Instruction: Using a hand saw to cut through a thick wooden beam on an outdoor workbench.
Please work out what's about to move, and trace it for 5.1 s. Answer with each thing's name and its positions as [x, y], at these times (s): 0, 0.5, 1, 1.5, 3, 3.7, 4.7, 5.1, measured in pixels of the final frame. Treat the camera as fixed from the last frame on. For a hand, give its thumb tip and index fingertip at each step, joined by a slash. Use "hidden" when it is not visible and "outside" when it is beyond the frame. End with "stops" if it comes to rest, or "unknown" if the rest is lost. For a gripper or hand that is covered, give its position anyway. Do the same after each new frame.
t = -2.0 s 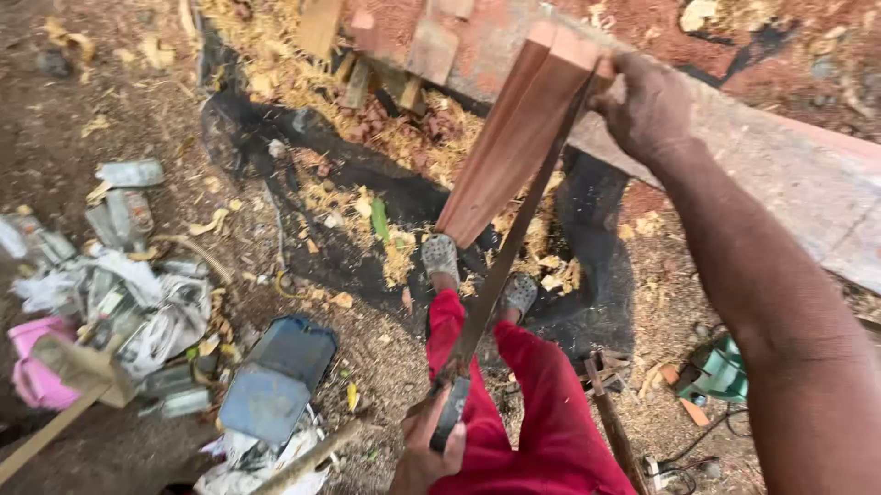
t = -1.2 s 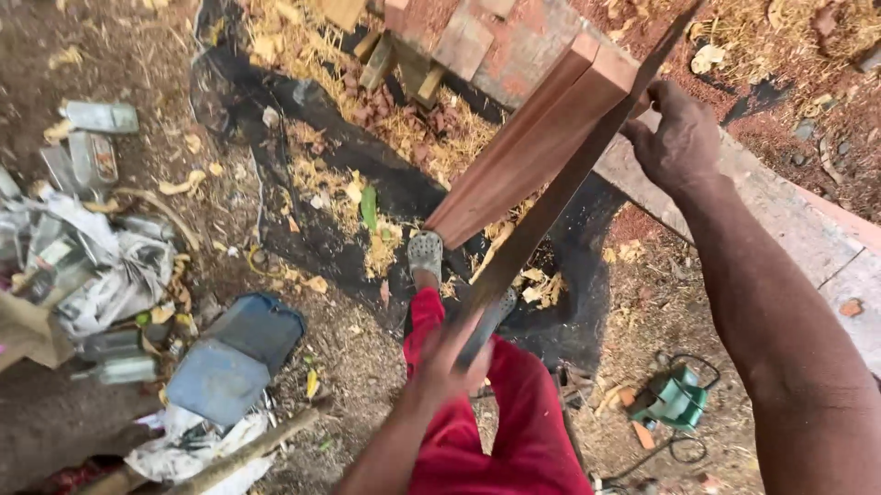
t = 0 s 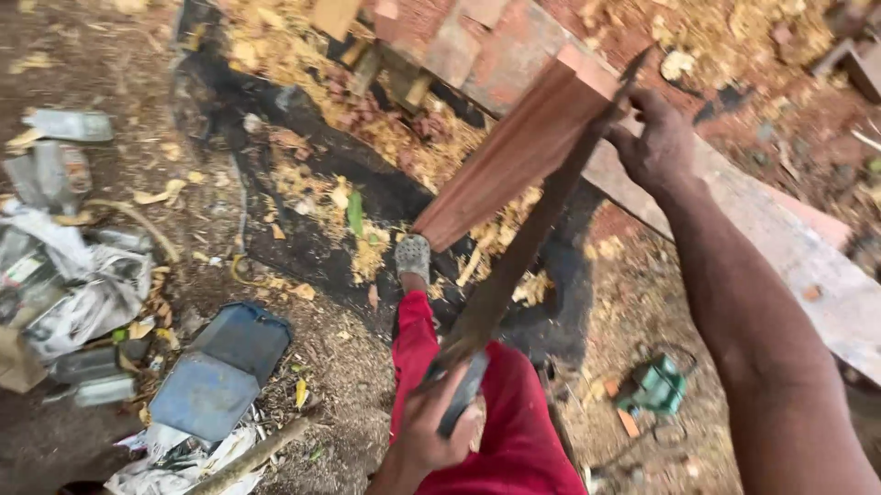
hand saw with grey handle: [519, 258] [640, 69] [612, 137] [593, 167] [446, 173] [427, 132] [365, 240] [405, 150]
thick reddish wooden beam: [509, 151] [510, 143] [518, 154] [528, 153] [511, 152] [564, 194] [693, 190] [695, 196]
left hand: [469, 406]/[463, 362] [637, 176]/[620, 123] [571, 239]/[568, 194] [563, 253]/[547, 205] [415, 370]/[380, 320] [391, 270]/[365, 227] [377, 288]/[344, 225] [396, 294]/[362, 253]
right hand: [604, 130]/[628, 94] [629, 108]/[629, 92] [597, 133]/[623, 98] [598, 130]/[627, 95] [496, 202]/[539, 178] [529, 241]/[554, 219] [624, 163]/[632, 137] [607, 168]/[640, 139]

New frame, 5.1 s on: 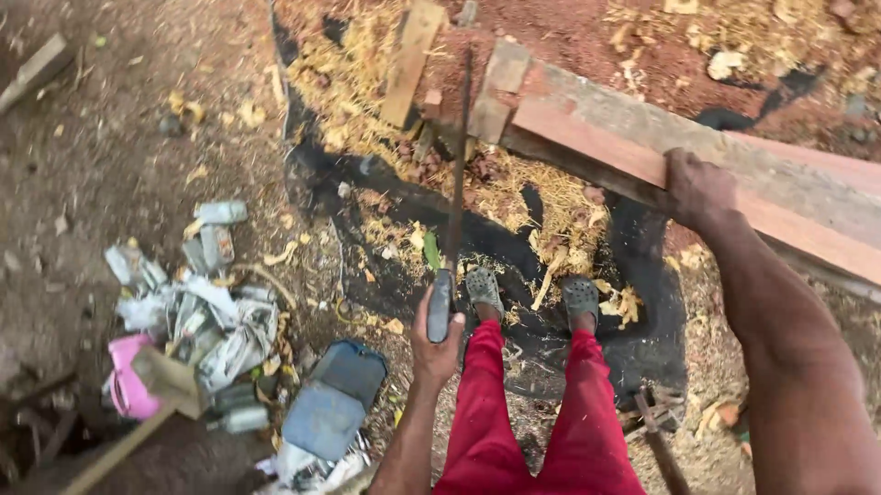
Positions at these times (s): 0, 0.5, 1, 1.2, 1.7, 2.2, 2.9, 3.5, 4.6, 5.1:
hand saw with grey handle: [457, 199] [493, 218] [506, 219] [508, 214] [541, 245] [566, 156] [578, 173] [583, 191] [579, 183] [575, 153]
thick reddish wooden beam: [736, 202] [663, 136] [699, 181] [670, 165] [666, 157] [662, 145] [670, 155] stops
left hand: [461, 316]/[431, 285] [527, 312]/[486, 288] [561, 306]/[515, 284] [565, 301]/[517, 282] [594, 303]/[546, 283] [624, 251]/[578, 232] [626, 270]/[584, 247] [632, 297]/[592, 270] [623, 294]/[582, 266] [622, 261]/[579, 227]
right hand: [644, 188]/[673, 158] [657, 160]/[684, 133] [645, 161]/[652, 103] [591, 130]/[586, 58] [581, 119]/[563, 53] [569, 114]/[554, 50] [572, 115]/[552, 56] [569, 117]/[550, 60] [568, 118]/[548, 60] [559, 119]/[547, 61]

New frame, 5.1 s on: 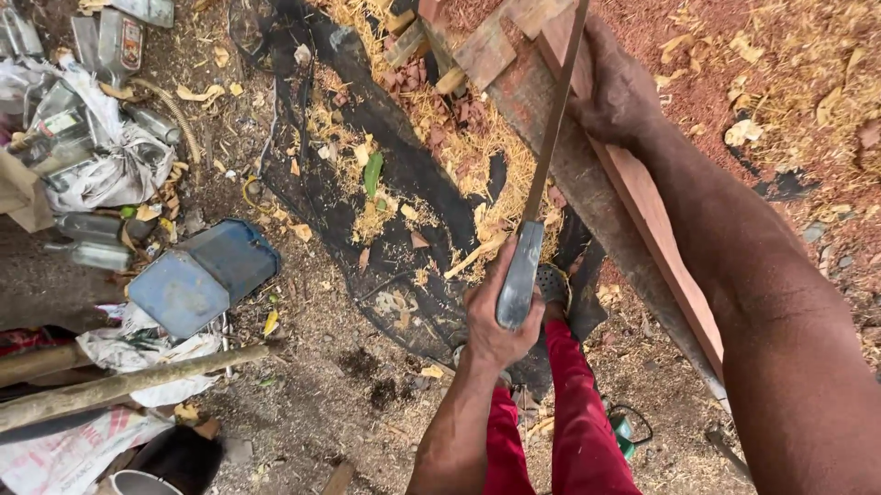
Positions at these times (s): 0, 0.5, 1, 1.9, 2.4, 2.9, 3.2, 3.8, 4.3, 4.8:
hand saw with grey handle: [548, 148] [523, 231] [555, 143] [545, 153] [559, 110] [547, 116] [530, 139] [535, 150] [523, 196] [533, 135]
thick reddish wooden beam: [643, 203] [643, 206] [648, 200] [644, 193] [642, 208] [651, 214] [631, 222] [564, 93] [567, 83] [561, 81]
left hand: [533, 292]/[508, 236] [505, 378]/[482, 331] [541, 292]/[514, 235] [526, 304]/[502, 244] [539, 259]/[512, 193] [535, 261]/[511, 198] [520, 281]/[493, 231] [538, 294]/[498, 245] [514, 340]/[486, 300] [528, 274]/[501, 220]
right hand: [556, 98]/[578, 15] [563, 101]/[580, 17] [557, 97]/[580, 15] [558, 100]/[584, 12] [564, 94]/[586, 10] [590, 125]/[613, 89] [555, 133]/[582, 100] [534, 147]/[591, 98] [542, 119]/[580, 101] [535, 123]/[582, 96]

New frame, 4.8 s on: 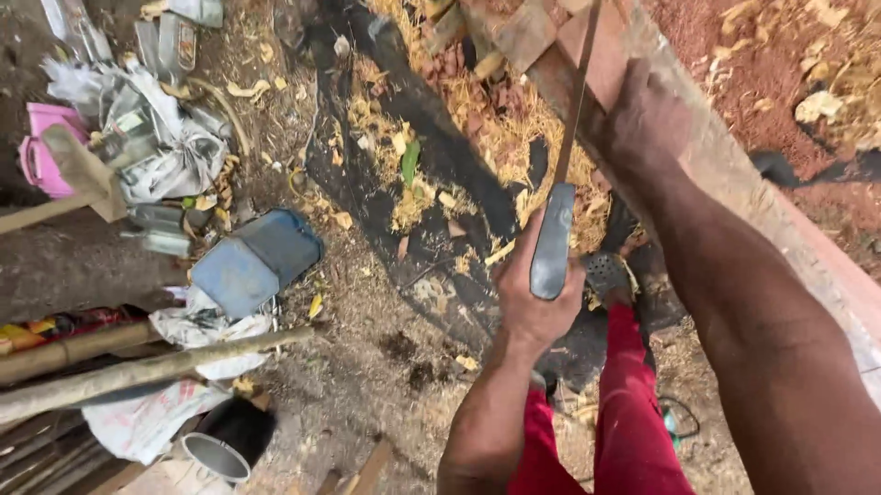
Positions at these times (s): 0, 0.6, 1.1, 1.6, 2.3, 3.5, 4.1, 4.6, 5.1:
hand saw with grey handle: [575, 117] [566, 143] [553, 214] [585, 54] [582, 84] [546, 231] [542, 259] [566, 121] [560, 147]
left hand: [568, 261]/[540, 206] [555, 281]/[533, 231] [545, 366]/[517, 321] [587, 188]/[554, 126] [576, 229]/[546, 173] [533, 370]/[511, 332] [528, 397]/[507, 364] [563, 244]/[531, 193] [551, 269]/[525, 224]
right hand: [577, 104]/[629, 73] [586, 111]/[632, 83] [589, 105]/[626, 81] [577, 103]/[630, 78] [585, 107]/[636, 69] [581, 105]/[634, 66] [597, 104]/[638, 69] [602, 104]/[641, 64] [597, 98]/[639, 67]

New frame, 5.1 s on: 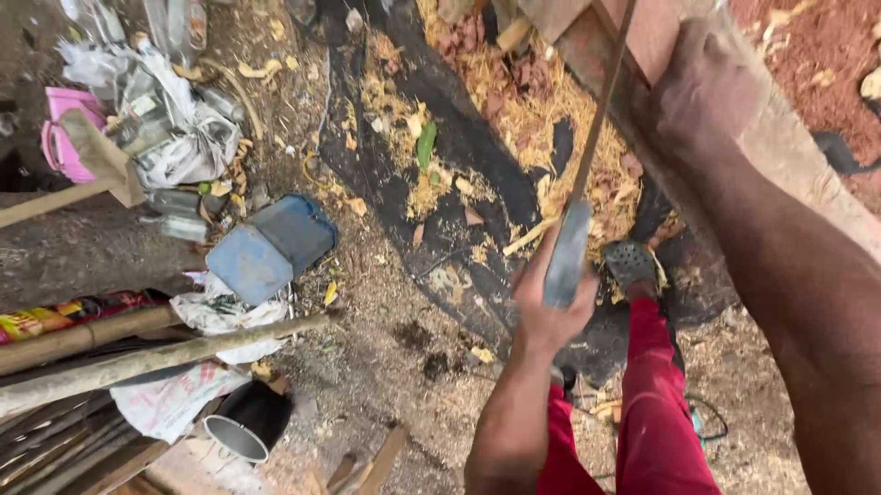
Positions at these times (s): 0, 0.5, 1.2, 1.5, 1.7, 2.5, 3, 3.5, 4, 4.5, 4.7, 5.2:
hand saw with grey handle: [596, 131] [569, 238] [568, 238] [607, 71] [624, 26] [602, 103] [620, 36] [561, 258] [600, 101] [609, 46] [599, 88] [603, 74]
thick reddish wooden beam: [650, 39] [655, 45] [646, 34] [646, 24] [649, 31] [652, 31] [650, 22] [648, 22] [646, 30] [656, 13] [655, 23] [653, 11]
left hand: [581, 269]/[553, 219] [548, 390]/[525, 355] [552, 383]/[530, 352] [599, 228]/[567, 171] [616, 174]/[587, 118] [596, 251]/[564, 197] [608, 195]/[576, 134] [541, 396]/[522, 367] [590, 253]/[557, 206] [608, 196]/[575, 132] [596, 220]/[565, 167] [602, 215]/[570, 160]
right hand: [638, 74]/[690, 36] [636, 85]/[697, 36] [635, 82]/[686, 36] [625, 87]/[688, 34] [621, 78]/[677, 42] [636, 74]/[699, 33] [620, 75]/[686, 40] [639, 74]/[694, 29] [623, 83]/[684, 42] [616, 79]/[687, 39] [620, 76]/[683, 43] [633, 70]/[693, 34]

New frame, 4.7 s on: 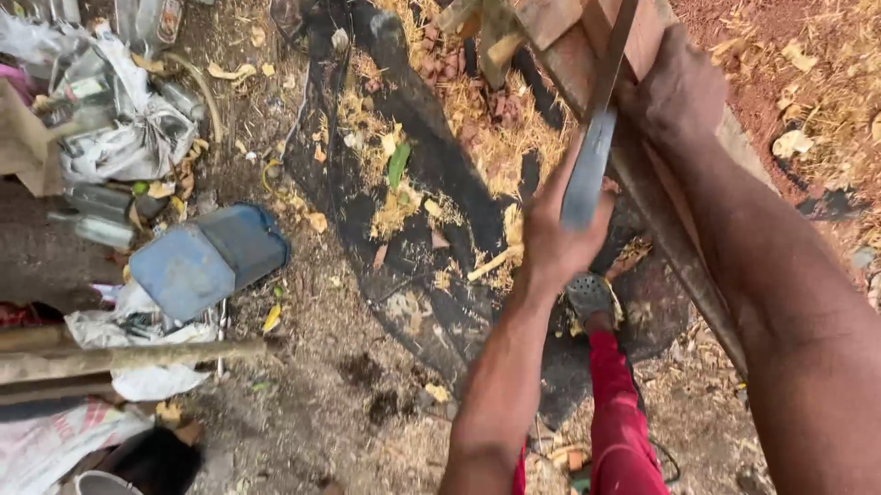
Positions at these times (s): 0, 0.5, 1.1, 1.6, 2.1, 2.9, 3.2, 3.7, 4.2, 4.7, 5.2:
hand saw with grey handle: [615, 55] [614, 50] [564, 200] [569, 199] [631, 16] [632, 17] [546, 257] [605, 112] [637, 12] [561, 212] outside
thick reddish wooden beam: [641, 39] [637, 32] [632, 36] [639, 38] [637, 42] [643, 23] [638, 50] [641, 50] [638, 32] [633, 18] [627, 29]
left hand: [599, 195]/[577, 133] [602, 195]/[577, 133] [548, 338]/[533, 306] [549, 348]/[535, 304] [626, 145]/[603, 85] [609, 165]/[589, 98] [528, 403]/[505, 365] [588, 249]/[567, 193] [622, 153]/[599, 98] [540, 365]/[525, 323] [615, 113]/[594, 44]
right hand: [607, 85]/[665, 57] [618, 82]/[670, 56] [623, 77]/[672, 44] [619, 75]/[671, 46] [626, 72]/[673, 55] [618, 77]/[672, 37] [617, 77]/[678, 36] [619, 74]/[676, 57] [616, 85]/[665, 58] [621, 79]/[665, 51] [603, 78]/[657, 57]

